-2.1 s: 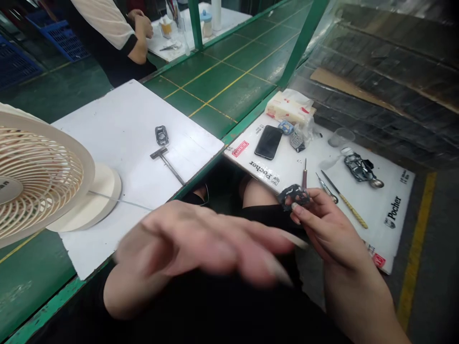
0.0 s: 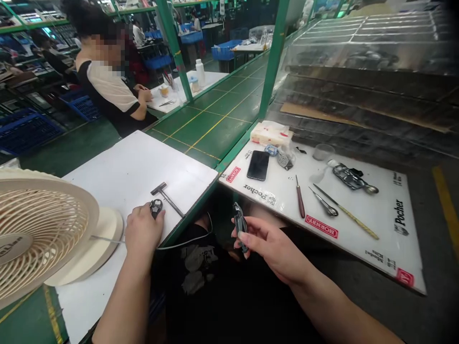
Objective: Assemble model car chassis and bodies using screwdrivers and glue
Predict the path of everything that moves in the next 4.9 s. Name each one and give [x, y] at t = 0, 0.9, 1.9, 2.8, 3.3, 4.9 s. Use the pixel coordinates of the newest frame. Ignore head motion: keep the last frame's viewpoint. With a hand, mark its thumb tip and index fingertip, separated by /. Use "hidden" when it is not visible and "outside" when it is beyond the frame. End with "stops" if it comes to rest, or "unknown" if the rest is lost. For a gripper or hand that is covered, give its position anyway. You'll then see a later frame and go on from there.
dark model car body shell: [240, 227] [222, 234] [223, 228] [272, 196] [320, 135] [276, 96]
left hand: [160, 208]/[148, 202] [227, 240]/[231, 244] [227, 235]/[230, 237] [243, 218]/[238, 224] [281, 157]/[276, 162] [269, 105]/[266, 100]
right hand: [237, 233]/[231, 224] [227, 254]/[234, 223] [229, 252]/[230, 227] [249, 228]/[243, 209] [281, 166]/[264, 161] [283, 208]/[277, 201]

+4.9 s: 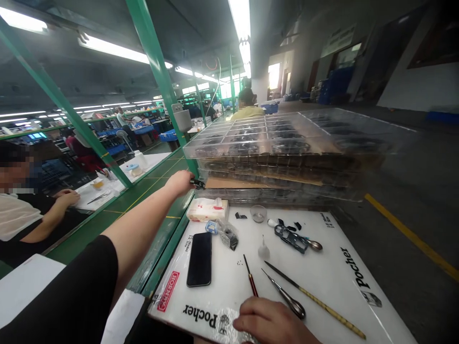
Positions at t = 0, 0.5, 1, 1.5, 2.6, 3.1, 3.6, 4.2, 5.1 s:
stack of clear plastic trays: [283, 153] [283, 153] [283, 153] [283, 153] [267, 156] [258, 160] [263, 157] [264, 160] [219, 278]
right hand: outside/[232, 333] [252, 322]/[242, 310] [252, 317]/[242, 306] [300, 256]/[296, 242] [352, 166]/[339, 176] [345, 164]/[332, 175] [376, 149]/[366, 151] [390, 144]/[383, 140] unknown

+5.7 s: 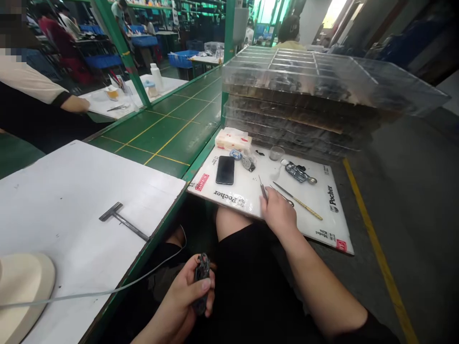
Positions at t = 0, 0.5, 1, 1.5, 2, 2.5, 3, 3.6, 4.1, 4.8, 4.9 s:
dark model car body shell: [202, 280] [197, 260] [211, 262] [215, 266] [215, 273] [206, 280] [189, 325] outside [182, 319] [199, 275] [198, 273]
red-handled hand file: [263, 191] [296, 198] [283, 206] [240, 230] [235, 235] [234, 252] [228, 303] [214, 324] [211, 305] [218, 271] [216, 270]
left hand: [213, 274]/[210, 264] [188, 259]/[197, 242] [200, 262]/[210, 254] [212, 265]/[214, 261] [214, 279]/[217, 262] [210, 286]/[210, 264] [186, 329]/[190, 308] outside [175, 335]/[182, 302] [192, 284]/[196, 264] [190, 282]/[195, 257]
right hand: [262, 197]/[263, 189] [288, 211]/[292, 196] [280, 214]/[282, 203] [239, 237]/[239, 232] [231, 247]/[227, 245] [231, 265]/[226, 259] [230, 330]/[222, 311] outside/[216, 335] [226, 318]/[203, 310] [233, 270]/[217, 267] [232, 269]/[215, 266]

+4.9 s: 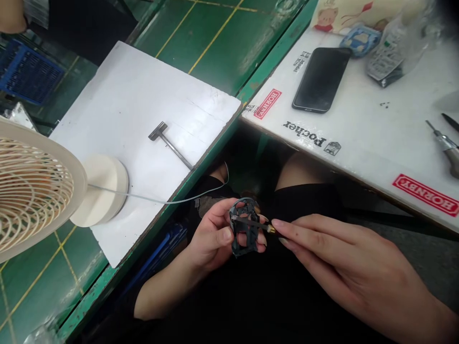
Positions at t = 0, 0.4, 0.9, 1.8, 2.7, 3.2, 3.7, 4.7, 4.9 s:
dark model car body shell: [245, 226] [242, 225] [240, 227] [240, 229] [237, 232] [228, 219] [222, 244] [232, 254] [230, 251]
red-handled hand file: [270, 228] [269, 227] [268, 233] [267, 237] [264, 239] [265, 247] [267, 259] [280, 254] [276, 252]
left hand: [234, 234]/[242, 205] [234, 232]/[249, 212] [232, 236]/[250, 219] [237, 239]/[249, 218] [233, 241]/[243, 216] [225, 232]/[241, 206] [215, 264]/[244, 221] [218, 269]/[248, 235] [221, 273]/[246, 243]
right hand: [297, 240]/[271, 227] [298, 239]/[271, 225] [295, 245]/[269, 233] [290, 250]/[265, 243] [287, 251]/[260, 238] unknown

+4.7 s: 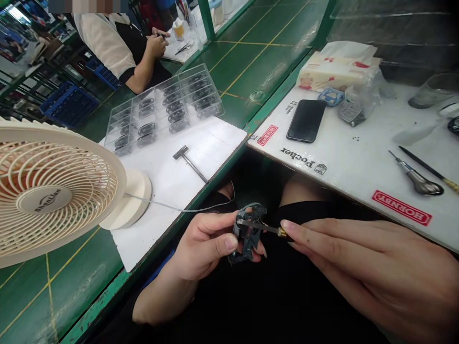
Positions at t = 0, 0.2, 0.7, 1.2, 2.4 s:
dark model car body shell: [247, 232] [245, 231] [245, 224] [245, 219] [230, 210]
red-handled hand file: [280, 232] [277, 234] [275, 234] [273, 234] [264, 220]
left hand: [238, 239]/[258, 221] [240, 244]/[256, 226] [241, 239]/[247, 207] [242, 236]/[247, 203] [235, 228]/[232, 193]
right hand: [318, 246]/[283, 233] [313, 246]/[280, 237] [305, 248]/[277, 229] [303, 250]/[275, 229] [289, 245]/[271, 224]

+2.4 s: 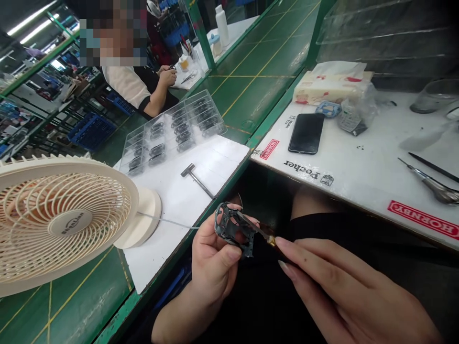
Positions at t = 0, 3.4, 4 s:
red-handled hand file: [270, 239] [266, 249] [268, 246]
left hand: [240, 249]/[236, 211] [250, 257]/[235, 217] [250, 251]/[237, 214]
right hand: [298, 265]/[276, 243] [284, 285]/[262, 265] [293, 283]/[270, 259]

